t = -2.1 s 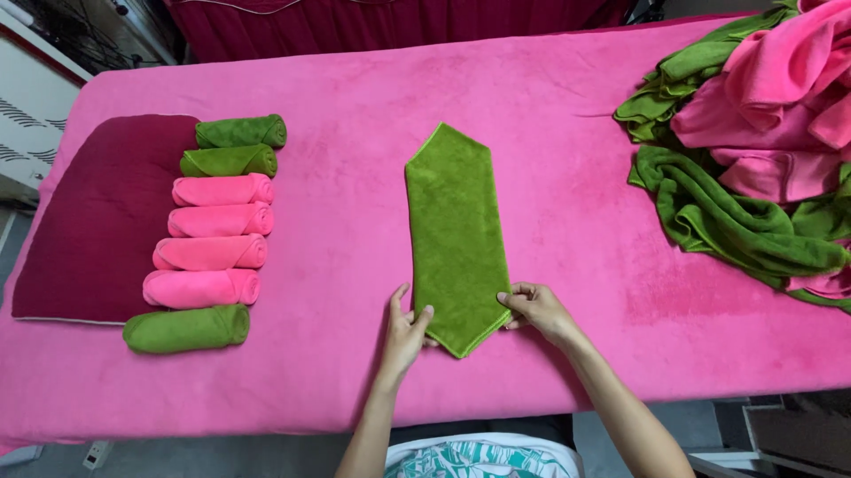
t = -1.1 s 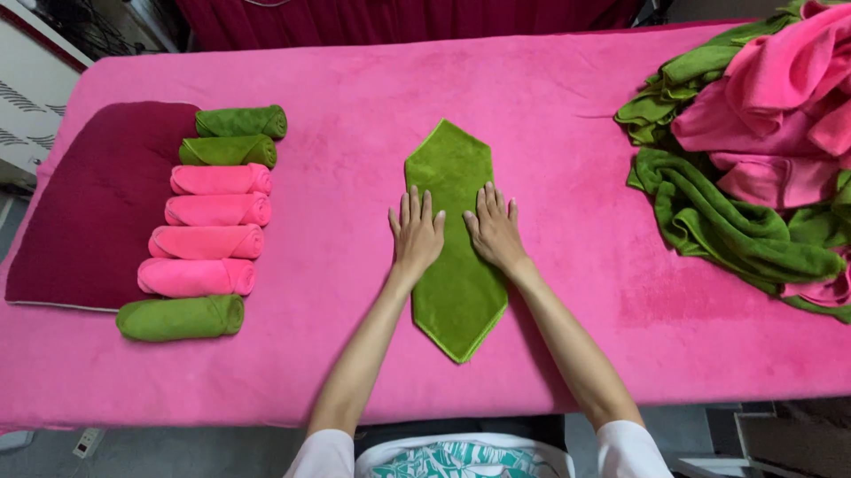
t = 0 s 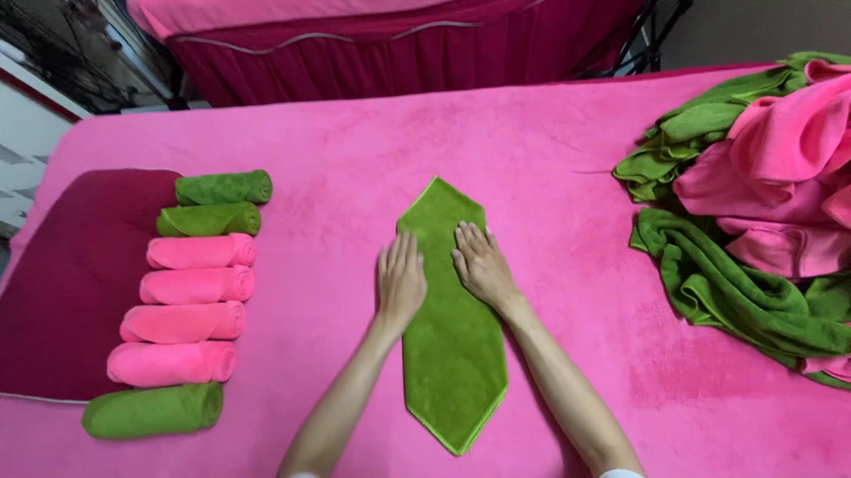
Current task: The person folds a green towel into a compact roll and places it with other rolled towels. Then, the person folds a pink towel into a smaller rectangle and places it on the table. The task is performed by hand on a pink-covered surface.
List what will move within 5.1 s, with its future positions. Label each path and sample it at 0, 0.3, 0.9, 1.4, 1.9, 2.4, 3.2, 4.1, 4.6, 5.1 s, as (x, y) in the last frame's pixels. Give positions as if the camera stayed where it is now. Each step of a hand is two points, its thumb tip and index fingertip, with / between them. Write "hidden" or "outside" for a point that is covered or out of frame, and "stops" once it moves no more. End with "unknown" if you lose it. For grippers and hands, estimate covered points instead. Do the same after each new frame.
left hand: (419, 257)/(414, 236) (432, 244)/(418, 222) (409, 222)/(416, 206) (425, 211)/(411, 202) (435, 171)/(427, 160) (428, 249)/(422, 227) (425, 219)/(422, 193) (442, 264)/(437, 241) (443, 263)/(438, 238) (443, 212)/(441, 190)
right hand: (451, 250)/(455, 228) (442, 240)/(452, 211) (435, 215)/(441, 194) (439, 198)/(437, 190) (441, 202)/(438, 188) (443, 200)/(438, 174) (433, 194)/(432, 174) (444, 258)/(444, 238) (448, 263)/(451, 240) (446, 211)/(448, 193)

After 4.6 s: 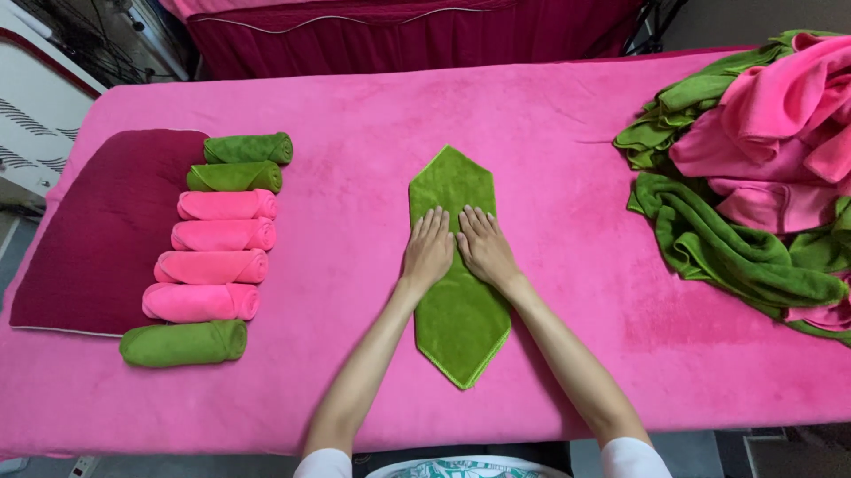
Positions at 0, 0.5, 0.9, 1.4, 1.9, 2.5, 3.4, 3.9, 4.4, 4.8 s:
left hand: (450, 235)/(446, 212) (451, 188)/(450, 167) (450, 177)/(449, 155) (457, 237)/(454, 215) (458, 289)/(458, 264) (436, 363)/(446, 335) (459, 380)/(462, 352) (456, 378)/(461, 372) (454, 356)/(451, 322) (451, 355)/(450, 319)
right hand: (456, 234)/(459, 213) (455, 186)/(456, 169) (455, 173)/(458, 154) (457, 232)/(458, 210) (472, 293)/(468, 266) (500, 366)/(482, 332) (478, 366)/(476, 362) (476, 376)/(476, 367) (478, 360)/(477, 352) (481, 347)/(481, 335)

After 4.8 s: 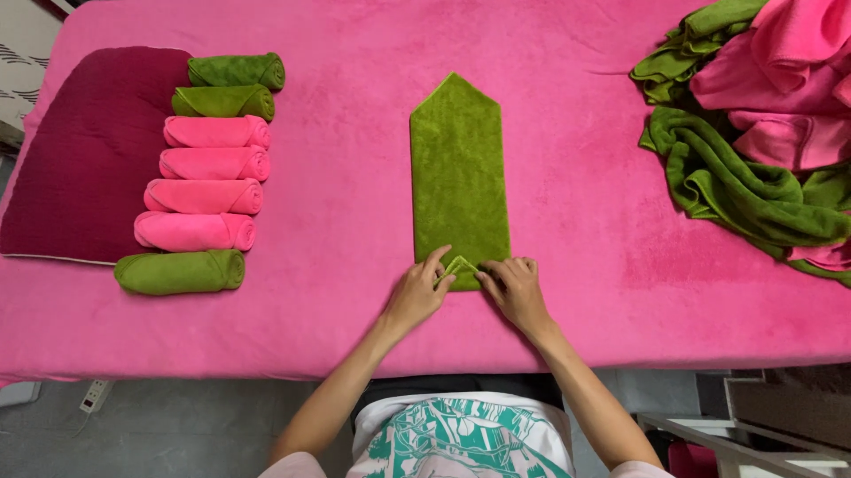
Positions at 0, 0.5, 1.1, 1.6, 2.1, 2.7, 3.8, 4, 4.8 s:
green towel: (459, 189) (459, 187) (459, 184) (461, 182) (461, 182) (462, 179) (461, 172) (459, 171) (460, 164)
left hand: (450, 282)/(450, 247) (455, 293)/(460, 282) (446, 276)/(456, 271) (456, 278)/(456, 270) (456, 266)/(455, 268) (457, 267)/(454, 256) (441, 257)/(445, 246) (439, 247)/(444, 242) (450, 244)/(449, 224)
right hand: (480, 275)/(481, 264) (479, 289)/(471, 280) (488, 276)/(472, 275) (474, 282)/(470, 268) (481, 268)/(479, 271) (473, 269)/(468, 257) (502, 257)/(475, 243) (495, 247)/(477, 243) (488, 236)/(477, 225)

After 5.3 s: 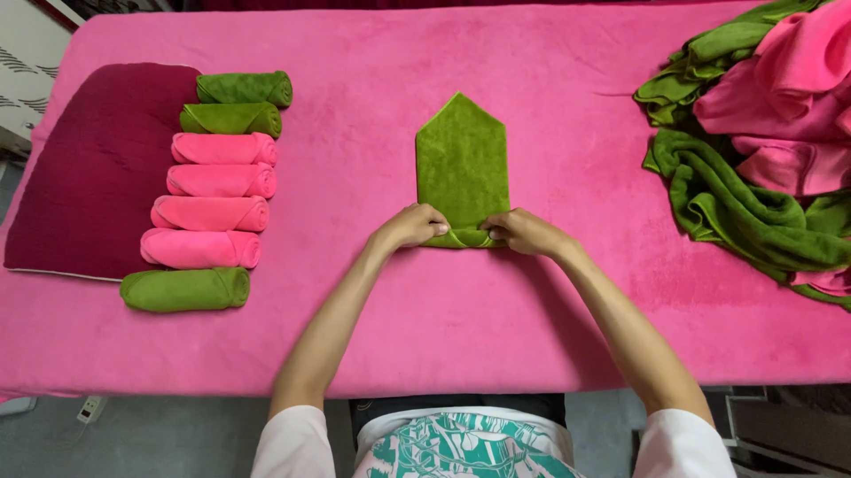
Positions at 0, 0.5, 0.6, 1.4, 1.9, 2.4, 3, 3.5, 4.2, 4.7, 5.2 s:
green towel: (461, 178) (462, 171) (464, 172) (453, 158) (456, 158) (463, 147) (458, 142) stops
left hand: (447, 230)/(451, 231) (452, 243)/(454, 221) (446, 233)/(453, 218) (448, 209)/(448, 193) (439, 196)/(448, 188) (456, 207)/(454, 173) (440, 187)/(435, 160) (434, 175)/(431, 155) (445, 174)/(444, 152) (441, 178)/(439, 150) (439, 177)/(437, 146)
right hand: (489, 236)/(483, 234) (479, 243)/(472, 222) (485, 233)/(474, 220) (467, 195)/(464, 196) (470, 202)/(467, 191) (472, 172)/(474, 177) (462, 174)/(465, 161) (460, 152)/(476, 166) (469, 152)/(477, 158) (484, 138)/(482, 134) (504, 160)/(507, 137)

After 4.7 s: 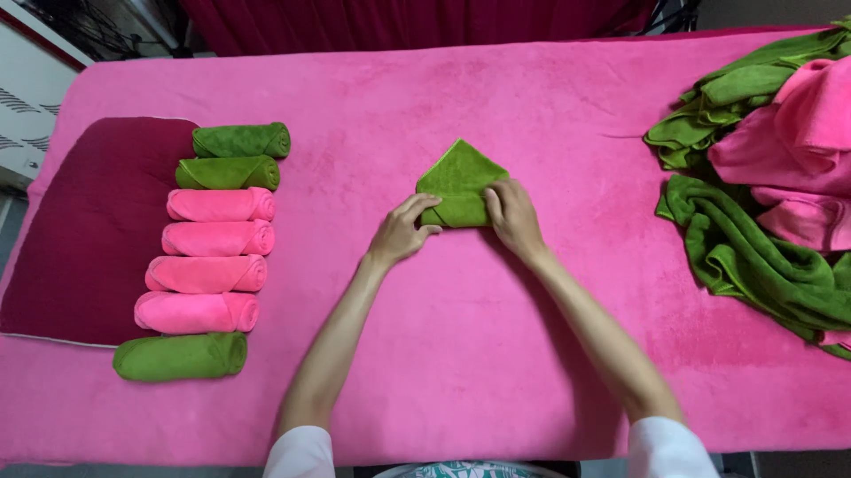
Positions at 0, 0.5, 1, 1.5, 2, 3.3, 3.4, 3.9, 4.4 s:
green towel: (461, 190) (464, 191) (466, 186) (459, 176) (453, 169) (480, 286) (476, 304) (478, 305) (469, 309)
left hand: (442, 231)/(440, 203) (441, 230)/(438, 199) (442, 202)/(440, 187) (429, 160)/(432, 170) (429, 158)/(425, 156) (478, 307)/(495, 272) (476, 326)/(492, 291) (466, 308)/(475, 299) (462, 294)/(468, 292)
right hand: (487, 191)/(485, 185) (508, 213)/(511, 189) (474, 216)/(468, 187) (450, 180)/(473, 176) (461, 150)/(468, 142) (526, 268)/(523, 251) (521, 289)/(517, 273) (512, 286)/(525, 266) (505, 292)/(505, 275)

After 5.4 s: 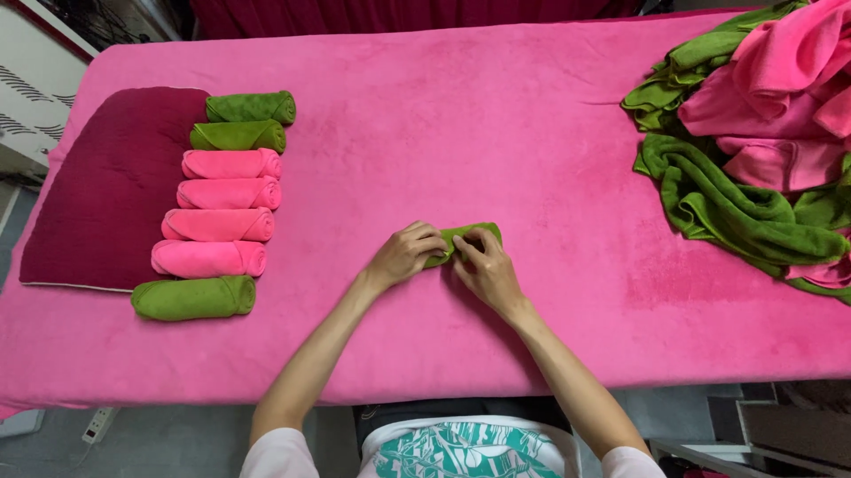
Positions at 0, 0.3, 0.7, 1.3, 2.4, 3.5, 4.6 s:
green towel: (455, 244) (455, 245) (458, 244) (455, 248) (459, 243) (448, 262) (464, 269)
left hand: (445, 252)/(446, 251) (445, 254)/(441, 255) (446, 247)/(450, 237) (444, 243)/(456, 232) (452, 258)/(451, 239) (454, 276)/(454, 248) (467, 303)/(465, 244)
right hand: (457, 258)/(455, 241) (458, 255)/(456, 246) (458, 247)/(457, 240) (459, 242)/(456, 235) (460, 259)/(457, 246) (462, 277)/(455, 253) (489, 276)/(507, 246)

